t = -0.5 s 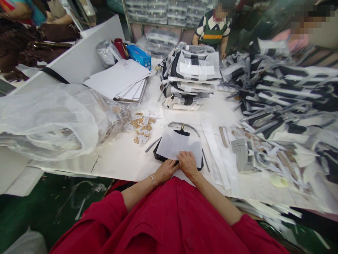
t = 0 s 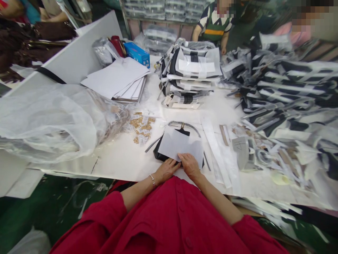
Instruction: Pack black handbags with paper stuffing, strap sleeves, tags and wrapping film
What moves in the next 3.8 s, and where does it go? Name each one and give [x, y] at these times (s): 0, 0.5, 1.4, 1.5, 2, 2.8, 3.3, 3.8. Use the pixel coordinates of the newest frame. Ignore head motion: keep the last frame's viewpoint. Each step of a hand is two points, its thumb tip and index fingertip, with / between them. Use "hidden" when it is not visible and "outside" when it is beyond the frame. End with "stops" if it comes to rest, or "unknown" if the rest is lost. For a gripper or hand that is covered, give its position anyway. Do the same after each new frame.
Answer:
left hand: [175, 171]/[181, 163] [174, 170]/[181, 165] [175, 162]/[180, 158] [174, 162]/[181, 157] [176, 160]/[178, 159] [177, 154]/[176, 154] stops
right hand: [182, 161]/[178, 154] [183, 162]/[177, 154] [185, 162]/[178, 156] [184, 163]/[179, 156] [180, 154]/[179, 156] stops

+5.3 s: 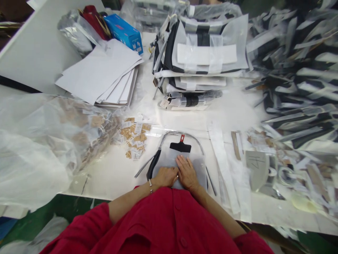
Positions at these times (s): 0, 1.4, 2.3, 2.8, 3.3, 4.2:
black handbag: [177, 166] [176, 172] [178, 172] [177, 174] [176, 178] [181, 172]
translucent white protective sheet: [180, 163] [177, 169] [179, 170] [178, 172] [177, 177] [183, 171]
left hand: [177, 177]/[177, 173] [175, 173]/[172, 166] [176, 168]/[174, 159] [178, 183]/[179, 180] [177, 196]/[178, 181] [174, 182]/[177, 179]
right hand: [180, 170]/[176, 159] [177, 173]/[176, 162] [181, 158]/[186, 149] [178, 153]/[179, 150] [180, 182]/[177, 181] [183, 179]/[179, 175]

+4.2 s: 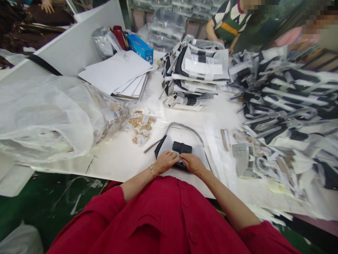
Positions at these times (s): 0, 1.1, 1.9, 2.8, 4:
left hand: [175, 161]/[178, 160] [173, 175]/[179, 168] [181, 157]/[180, 153] [175, 156]/[178, 145] [177, 163]/[188, 158]
right hand: [182, 160]/[178, 157] [179, 163]/[180, 164] [188, 165]/[189, 157] [185, 175]/[184, 162] [191, 162]/[187, 154]

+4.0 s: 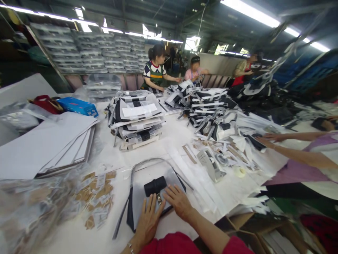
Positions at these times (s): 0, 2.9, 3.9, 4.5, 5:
left hand: [158, 215]/[165, 202] [158, 221]/[165, 210] [155, 222]/[167, 210] [156, 222]/[167, 210] [152, 219]/[162, 207]

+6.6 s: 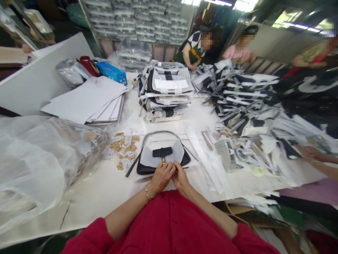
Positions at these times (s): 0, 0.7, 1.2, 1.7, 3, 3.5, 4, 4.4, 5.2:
black handbag: [163, 157] [158, 151] [155, 147] [157, 147] [154, 147] [157, 142] [158, 142] [155, 142] [148, 136]
translucent white protective sheet: [163, 155] [160, 142] [152, 139] [155, 140] [153, 139] [154, 135] [155, 135] [153, 137] [150, 136]
long white paper strip: [188, 164] [159, 156] [158, 150] [159, 150] [156, 149] [158, 146] [159, 145] [157, 145] [149, 137]
translucent wrapping film strip: hidden [209, 163] [203, 156] [203, 155] [204, 155] [206, 159] [206, 159] [206, 159] [200, 152]
left hand: [171, 171]/[175, 165] [163, 157]/[169, 152] [156, 151]/[162, 144] [158, 151]/[163, 143] [158, 150]/[161, 141] [159, 146]/[163, 137] [160, 146]/[162, 137] [158, 146]/[161, 138] [150, 141]/[146, 133]
right hand: [174, 161]/[174, 164] [170, 151]/[169, 156] [208, 165]/[209, 166] [209, 166]/[208, 166] [207, 169]/[206, 171] [257, 170]/[263, 171] [255, 170]/[259, 172] [230, 150]/[231, 155] [200, 152]/[199, 154]

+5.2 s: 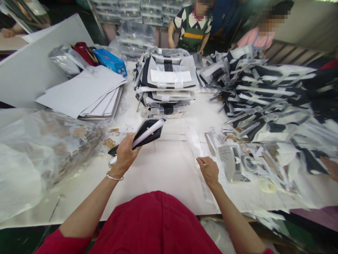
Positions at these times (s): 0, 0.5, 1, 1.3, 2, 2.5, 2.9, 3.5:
black handbag: [138, 138] [143, 144] [161, 156] [163, 160] stops
translucent white protective sheet: [141, 138] [138, 138] [165, 153] [165, 159] stops
long white paper strip: [139, 140] [145, 147] [163, 171] hidden hidden hidden hidden hidden
translucent wrapping film strip: [199, 158] [171, 161] [174, 162] [176, 164] [171, 138] [170, 138] [171, 156] [171, 165]
left hand: [140, 143]/[136, 134] [145, 149]/[146, 140] [167, 170]/[173, 165] [165, 182]/[171, 176] [166, 184]/[172, 176] [168, 187]/[172, 175] [168, 184]/[171, 173] [165, 179]/[172, 174]
right hand: [199, 158]/[198, 160] [174, 169]/[174, 170] [165, 190]/[161, 189] [175, 157]/[174, 157] [174, 145]/[173, 143] [173, 140]/[171, 140] [173, 169]/[170, 171] [169, 190]/[169, 191]

